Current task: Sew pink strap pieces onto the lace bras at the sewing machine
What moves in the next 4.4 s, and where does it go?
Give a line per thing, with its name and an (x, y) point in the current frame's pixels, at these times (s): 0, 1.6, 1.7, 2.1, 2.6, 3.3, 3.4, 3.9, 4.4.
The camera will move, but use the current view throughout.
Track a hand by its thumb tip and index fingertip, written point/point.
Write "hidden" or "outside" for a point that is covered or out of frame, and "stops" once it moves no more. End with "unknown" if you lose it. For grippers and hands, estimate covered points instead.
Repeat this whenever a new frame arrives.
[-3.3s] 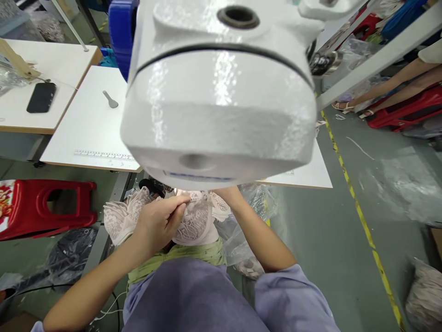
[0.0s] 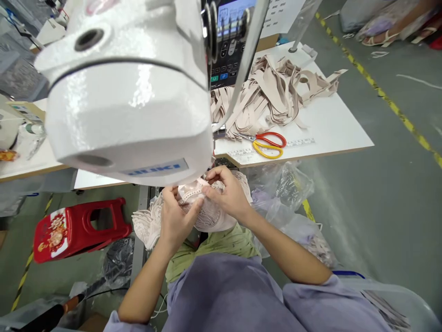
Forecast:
pale pink lace bra: (206, 207) (212, 207) (210, 208) (208, 211) (203, 213) (203, 220) (202, 220) (192, 225) (185, 218)
right hand: (202, 187)/(208, 180) (218, 231)/(216, 227) (219, 224)/(219, 216) (195, 236)/(192, 230) (200, 238)/(199, 237) (202, 241)/(202, 241) (201, 242)/(202, 241) (205, 215)/(207, 218) (185, 237)/(187, 233)

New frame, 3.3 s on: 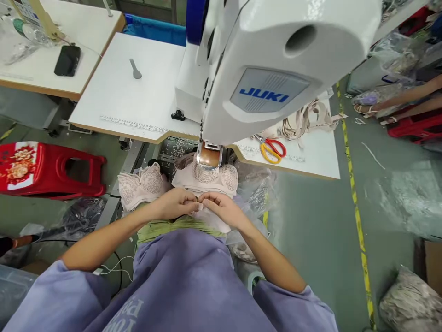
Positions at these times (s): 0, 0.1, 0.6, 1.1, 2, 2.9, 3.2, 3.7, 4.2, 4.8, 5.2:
pale pink lace bra: (206, 186) (205, 186) (191, 190) (189, 181) (186, 181) (191, 180) (192, 181) (192, 180) (197, 180) stops
left hand: (199, 206)/(186, 212) (200, 206)/(188, 213) (192, 216)/(199, 214) (181, 192)/(181, 190) (191, 185)/(189, 191) (196, 195)/(198, 191) (197, 196)/(196, 197) (196, 191)/(198, 191) (201, 195)/(204, 192) (204, 193)/(194, 200) (207, 186)/(202, 190)
right hand: (200, 203)/(197, 205) (199, 203)/(197, 204) (206, 185)/(205, 189) (185, 196)/(187, 194) (196, 194)/(191, 190) (200, 197)/(199, 199) (200, 198)/(198, 200) (203, 193)/(199, 195) (208, 198)/(210, 195) (202, 195)/(199, 197) (204, 191)/(202, 192)

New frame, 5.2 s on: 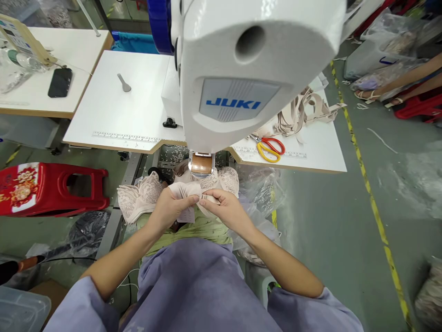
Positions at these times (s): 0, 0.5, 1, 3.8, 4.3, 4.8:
pale pink lace bra: (193, 189) (194, 198) (186, 168) (188, 172) (187, 172) (196, 174)
left hand: (202, 196)/(198, 200) (139, 201)/(164, 172) (190, 193)/(200, 177) (201, 184)/(198, 171) (197, 183)/(195, 171) (199, 187)/(189, 164)
right hand: (200, 201)/(199, 202) (208, 192)/(204, 189) (213, 165)/(221, 170) unknown

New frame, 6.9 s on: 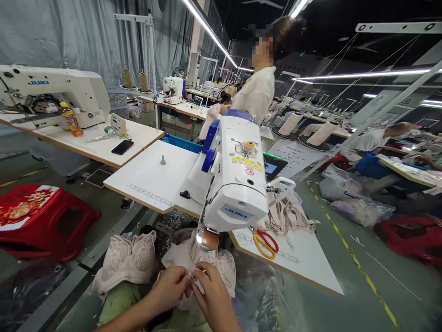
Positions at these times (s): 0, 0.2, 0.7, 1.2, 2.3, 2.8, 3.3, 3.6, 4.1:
pale pink lace bra: (190, 260) (191, 259) (190, 260) (193, 269) (201, 258) (196, 255) stops
red and yellow scissors: (264, 242) (264, 242) (264, 242) (256, 237) (211, 290) (212, 291) (200, 284) (201, 286) (249, 243)
left hand: (195, 274)/(188, 291) (196, 272)/(188, 287) (194, 265)/(188, 289) (191, 270)/(184, 280) (191, 257)/(188, 269) (189, 258)/(188, 269) (188, 258)/(186, 271) (187, 258)/(183, 273) (189, 258)/(188, 272)
right hand: (197, 281)/(192, 276) (196, 281)/(192, 273) (195, 286)/(189, 277) (257, 235)/(255, 229) (214, 312)/(214, 290) (216, 307)/(214, 293) (204, 303)/(203, 284) (204, 300)/(202, 287) (249, 254)/(254, 244)

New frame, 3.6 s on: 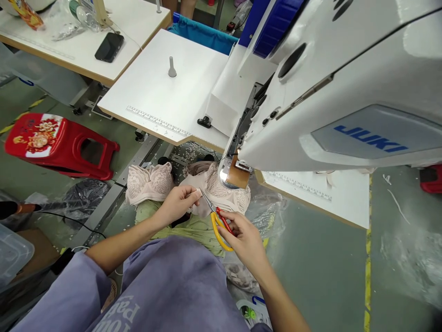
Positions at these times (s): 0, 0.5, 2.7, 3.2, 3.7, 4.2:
pale pink lace bra: (211, 188) (214, 192) (220, 175) (220, 174) (221, 172) (223, 172)
red and yellow scissors: (218, 219) (286, 180) hidden hidden hidden hidden
left hand: (202, 192)/(198, 204) (205, 194)/(203, 205) (221, 197)/(227, 181) (220, 197)/(226, 183) (216, 194)/(225, 173) (219, 193)/(227, 172)
right hand: (219, 225)/(218, 214) (280, 190)/(288, 179) unknown

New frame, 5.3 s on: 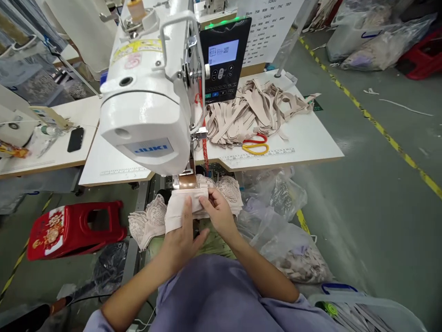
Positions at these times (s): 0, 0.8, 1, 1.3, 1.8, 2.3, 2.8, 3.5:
pale pink lace bra: (188, 203) (185, 210) (179, 216) (178, 221) (221, 223) (201, 203) (179, 208) (179, 208)
pale pink lace bra: (147, 222) (147, 222) (147, 222) (147, 222) (147, 222) (147, 222) (147, 228) (214, 224)
left hand: (205, 228)/(191, 201) (186, 232)/(187, 235) (183, 239)/(177, 249) (194, 249)/(181, 224) (171, 223)/(177, 217) (194, 221)/(196, 206) (138, 237)/(140, 243) (204, 208)/(205, 217)
right hand: (201, 197)/(198, 195) (196, 229)/(194, 232) (195, 234)/(192, 237) (192, 225)/(193, 232) unknown

